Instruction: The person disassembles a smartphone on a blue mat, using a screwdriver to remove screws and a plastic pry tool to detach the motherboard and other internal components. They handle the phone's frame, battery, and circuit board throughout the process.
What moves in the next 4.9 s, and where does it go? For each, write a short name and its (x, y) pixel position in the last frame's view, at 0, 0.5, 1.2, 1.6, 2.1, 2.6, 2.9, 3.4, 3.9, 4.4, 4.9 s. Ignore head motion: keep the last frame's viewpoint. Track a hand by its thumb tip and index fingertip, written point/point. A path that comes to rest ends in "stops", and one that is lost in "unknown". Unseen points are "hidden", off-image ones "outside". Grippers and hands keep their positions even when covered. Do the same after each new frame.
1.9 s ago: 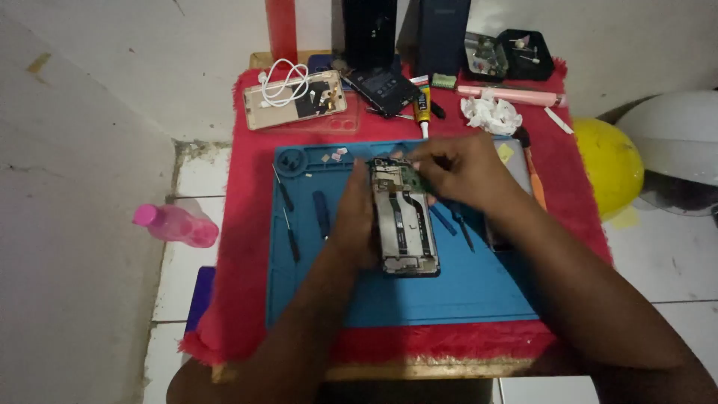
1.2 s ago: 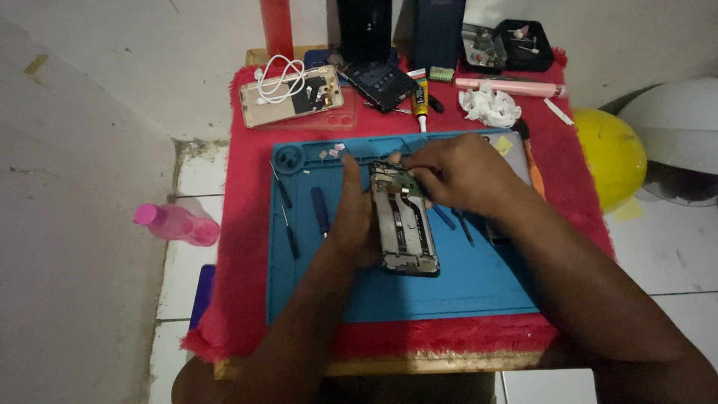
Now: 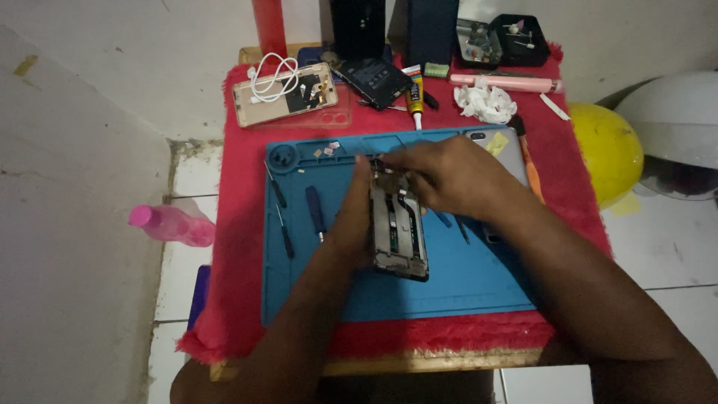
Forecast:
opened smartphone with exposed circuit board: (398, 221) (399, 221) (401, 225) (402, 221) (405, 199) (415, 188) (434, 209) (440, 229) (438, 226) (432, 225) (429, 226)
left hand: (364, 149)/(400, 170) (369, 159)/(404, 171) (385, 160)/(419, 177) (392, 153)/(423, 177) (408, 175)/(383, 153) (396, 167)/(380, 142) (388, 164)/(369, 136) (403, 179)/(392, 167) (394, 182)/(396, 167) (390, 194)/(391, 175) (389, 198)/(391, 179)
right hand: (406, 173)/(381, 160) (413, 173)/(383, 155) (413, 179)/(371, 136) (425, 171)/(388, 126) (414, 153)/(401, 124) (420, 147)/(410, 115) (419, 163)/(401, 120) (420, 184)/(391, 133) (415, 184)/(388, 135) (412, 187)/(384, 136) (408, 191)/(379, 140)

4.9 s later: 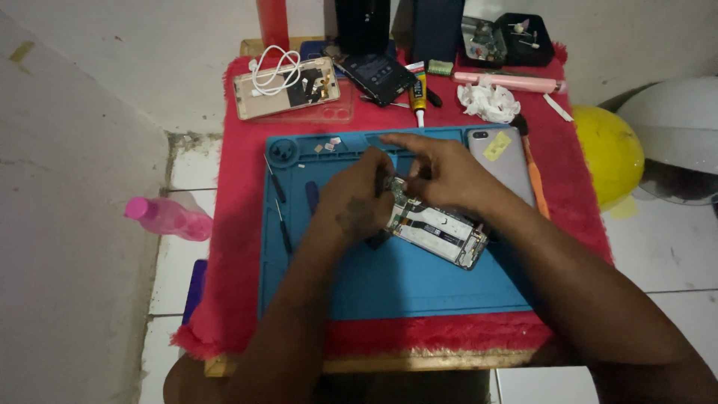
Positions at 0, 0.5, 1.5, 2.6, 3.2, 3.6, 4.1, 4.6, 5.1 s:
opened smartphone with exposed circuit board: (429, 223) (427, 213) (407, 201) (386, 194) (388, 199) (388, 200) (392, 204) stops
left hand: (389, 195)/(391, 175) (387, 177)/(381, 145) (402, 177)/(393, 139) (331, 141)/(426, 157) (360, 151)/(413, 147) (379, 153)/(414, 143) (377, 163)/(406, 146) (377, 169)/(406, 156) (385, 166)/(415, 156)
right hand: (409, 188)/(380, 135) (412, 171)/(392, 126) (421, 142)/(410, 121) (426, 167)/(409, 144) (420, 171)/(404, 151) (424, 165)/(411, 153) (422, 158)/(414, 157) (426, 158)/(416, 155) (419, 164)/(405, 133)

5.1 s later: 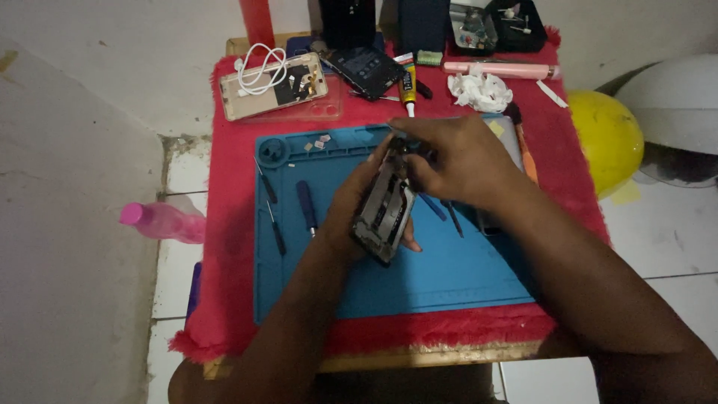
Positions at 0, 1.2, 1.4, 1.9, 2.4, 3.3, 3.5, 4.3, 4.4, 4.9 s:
opened smartphone with exposed circuit board: (385, 202) (385, 207) (383, 207) (382, 207) (380, 204) (374, 192) (373, 193) (400, 179) (401, 179) (406, 182)
left hand: (375, 161)/(406, 149) (383, 162)/(416, 161) (383, 162)/(417, 162) (388, 157)/(418, 166) (377, 166)/(410, 171) (368, 150)/(424, 153) (374, 166)/(410, 155) (386, 182)/(387, 134) (390, 186)/(393, 149) (378, 175)/(392, 136)
right hand: (407, 158)/(391, 126) (406, 170)/(376, 145) (409, 171)/(378, 146) (408, 168)/(373, 143) (409, 170)/(371, 140) (421, 162)/(394, 122) (416, 162)/(388, 122) (418, 134)/(415, 104) stops

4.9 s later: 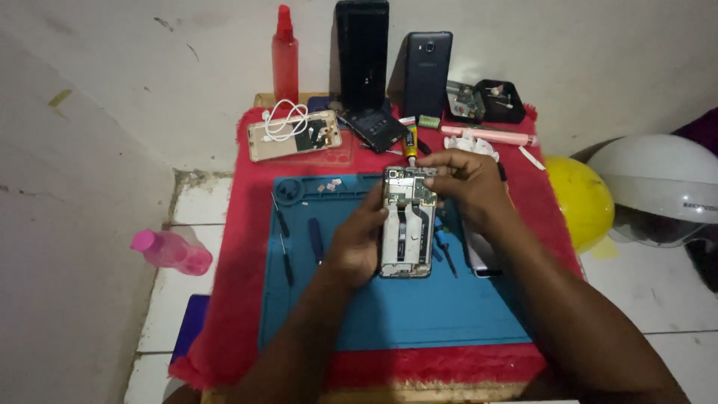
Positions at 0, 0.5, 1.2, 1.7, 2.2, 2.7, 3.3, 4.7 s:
left hand: (385, 215)/(398, 183) (390, 224)/(402, 190) (399, 221)/(406, 183) (395, 213)/(396, 176) (395, 215)/(396, 186) (408, 216)/(411, 185) (410, 217)/(410, 189) (402, 217)/(410, 197)

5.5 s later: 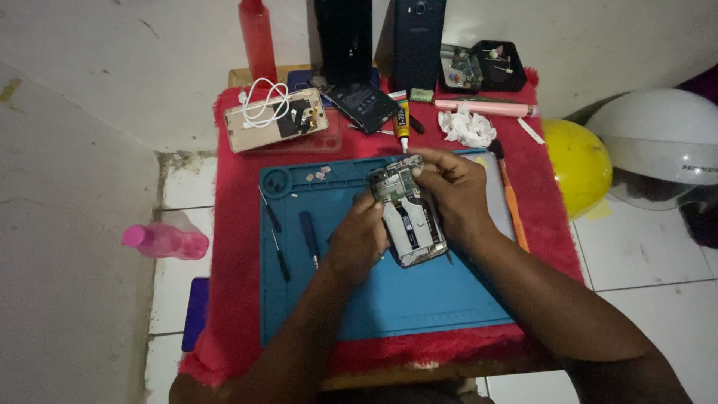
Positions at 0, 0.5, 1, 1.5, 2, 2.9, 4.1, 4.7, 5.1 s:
opened smartphone with exposed circuit board: (408, 213) (400, 205) (404, 208) (417, 229) (420, 247) (425, 252) (395, 219) (388, 235) (387, 238)
small dark motherboard cover piece: (405, 163) (392, 156) (388, 161) (385, 180) hidden hidden (385, 160) (392, 183) (394, 186)
left hand: (395, 233)/(396, 209) (383, 203)/(377, 178) (380, 207)/(364, 158) (378, 194)/(367, 169) (384, 206)/(383, 189) (377, 215)/(380, 200) (371, 189)/(333, 150) (382, 201)/(381, 187) (379, 204)/(380, 190)
right hand: (408, 172)/(409, 149) (403, 178)/(397, 176) (397, 183)/(399, 189) (392, 204)/(389, 197) (387, 217)/(404, 222) (394, 218)/(396, 225) (393, 184)/(387, 175) (389, 195)/(382, 166) (389, 190)/(383, 176)

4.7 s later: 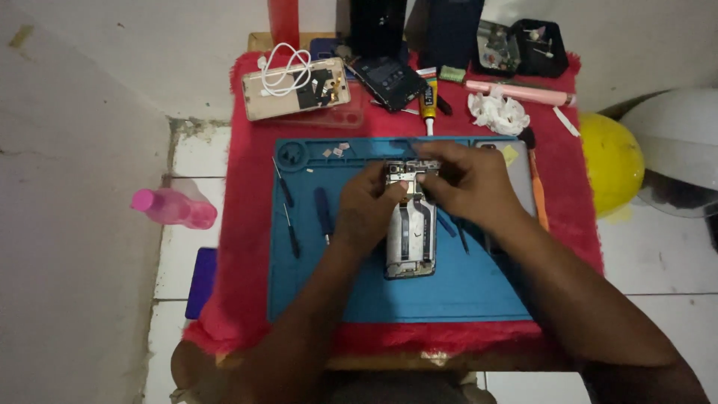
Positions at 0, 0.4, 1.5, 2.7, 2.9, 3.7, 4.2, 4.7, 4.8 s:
opened smartphone with exposed circuit board: (411, 220) (410, 223) (393, 207) (400, 211) (398, 211) (386, 206) stops
small dark motherboard cover piece: (422, 165) (423, 168) (440, 143) (451, 171) (453, 170) (436, 174) (431, 177) (436, 181) (437, 181)
left hand: (408, 184)/(407, 169) (405, 187)/(406, 172) (382, 179)/(383, 156) (396, 183)/(397, 150) (394, 182)/(394, 148) (373, 171)/(373, 145) stops
right hand: (417, 178)/(412, 146) (417, 173)/(413, 157) (443, 151)/(438, 130) (448, 160)/(442, 146) (454, 156)/(447, 143) (464, 169)/(458, 165) (451, 176)/(440, 169) (437, 199)/(438, 179) (437, 198)/(437, 176)

